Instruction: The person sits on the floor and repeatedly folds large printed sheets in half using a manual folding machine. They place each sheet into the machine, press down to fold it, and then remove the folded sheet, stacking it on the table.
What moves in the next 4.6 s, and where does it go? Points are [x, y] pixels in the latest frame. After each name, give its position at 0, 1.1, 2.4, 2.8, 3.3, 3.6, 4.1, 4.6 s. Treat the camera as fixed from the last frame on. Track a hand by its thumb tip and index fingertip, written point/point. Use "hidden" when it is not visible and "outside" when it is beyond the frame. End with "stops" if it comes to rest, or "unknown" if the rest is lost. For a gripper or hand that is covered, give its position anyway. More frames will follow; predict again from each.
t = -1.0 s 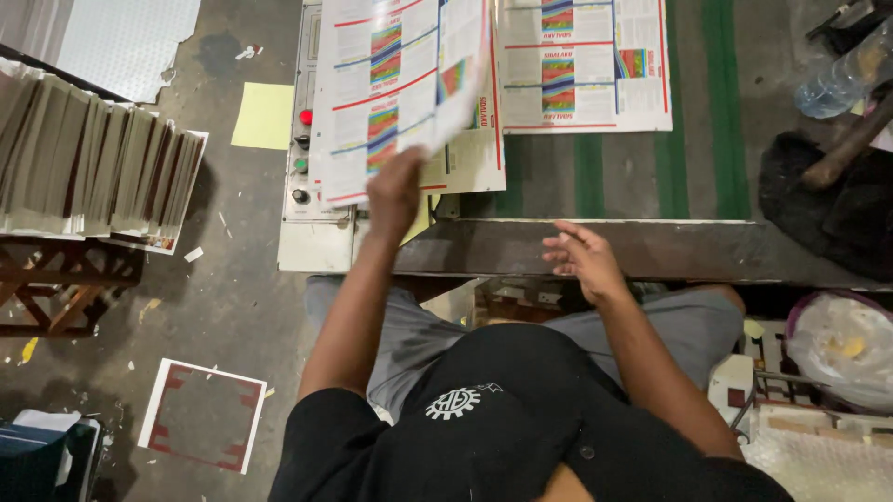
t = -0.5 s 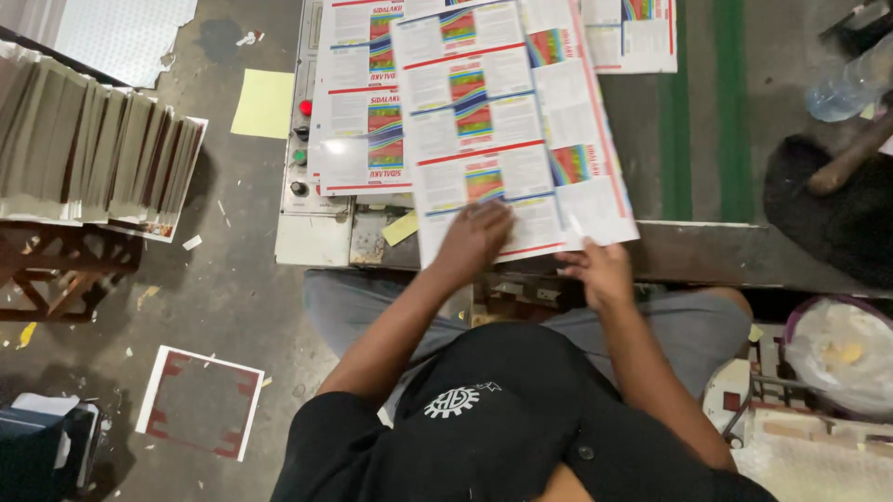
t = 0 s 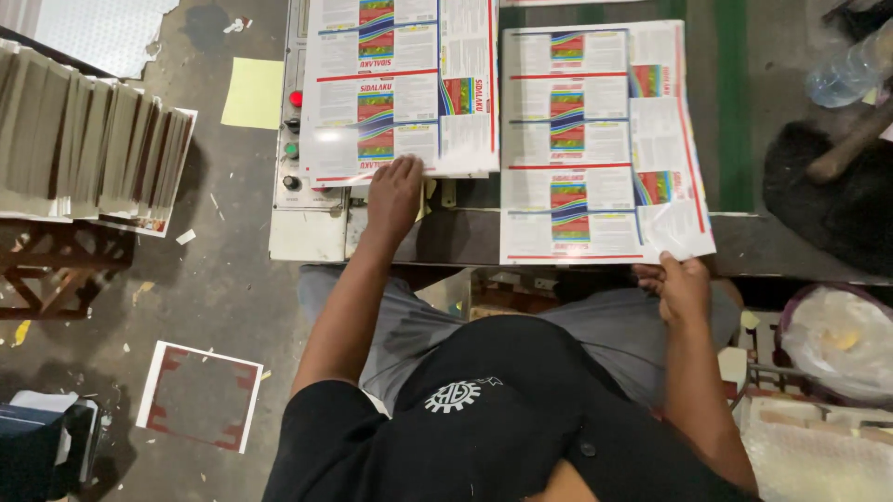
printed label sheet: [603, 142] [618, 22] hidden hidden hidden hidden hidden hidden
printed label sheet: [400, 78] [487, 126] [595, 92] [627, 28] [627, 28] [627, 28] hidden hidden
printed label sheet: hidden [347, 65] [393, 81] [383, 50] [490, 139] [559, 142] [595, 144] [624, 42]
printed label sheet: hidden hidden hidden hidden [354, 74] [354, 74] [393, 83] [390, 75]
left hand: [416, 179]/[417, 159] [514, 248]/[524, 232] [416, 178]/[409, 181] [385, 135]/[385, 136] [517, 259]/[516, 244] [440, 187]/[439, 172] [410, 166]/[405, 165] [402, 170]/[407, 170]
right hand: [664, 251]/[657, 246] [550, 237]/[542, 228] [643, 180]/[641, 170] [606, 206]/[604, 195] [550, 246]/[540, 236] [630, 242]/[627, 238] [650, 248]/[644, 244] [636, 186]/[633, 176]

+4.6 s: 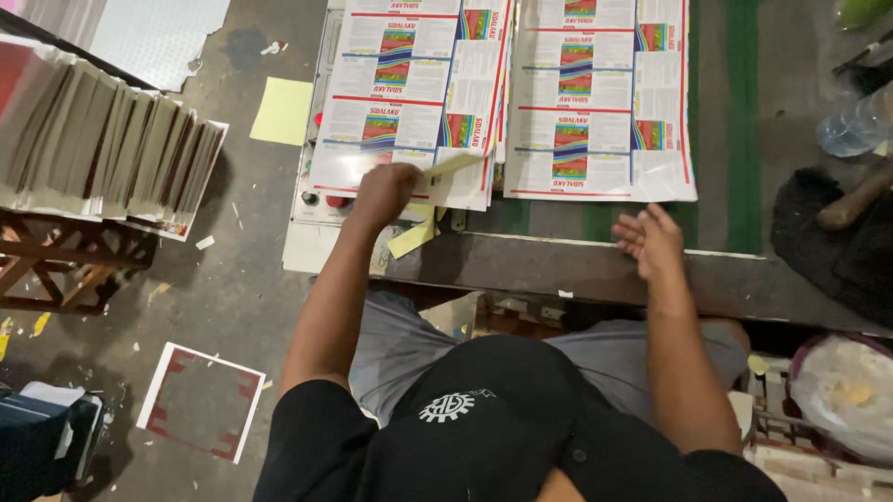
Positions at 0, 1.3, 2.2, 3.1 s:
printed label sheet: [412, 91] [539, 144] [582, 184] [613, 53]
large yellow paper sheet: hidden hidden [351, 140] [281, 149]
left hand: [416, 183]/[421, 183] [562, 278]/[557, 233] [281, 165]/[288, 169] [205, 213]/[216, 215]
right hand: [644, 212]/[641, 203] [620, 258]/[618, 256] [678, 258]/[683, 253] [654, 161]/[660, 150]

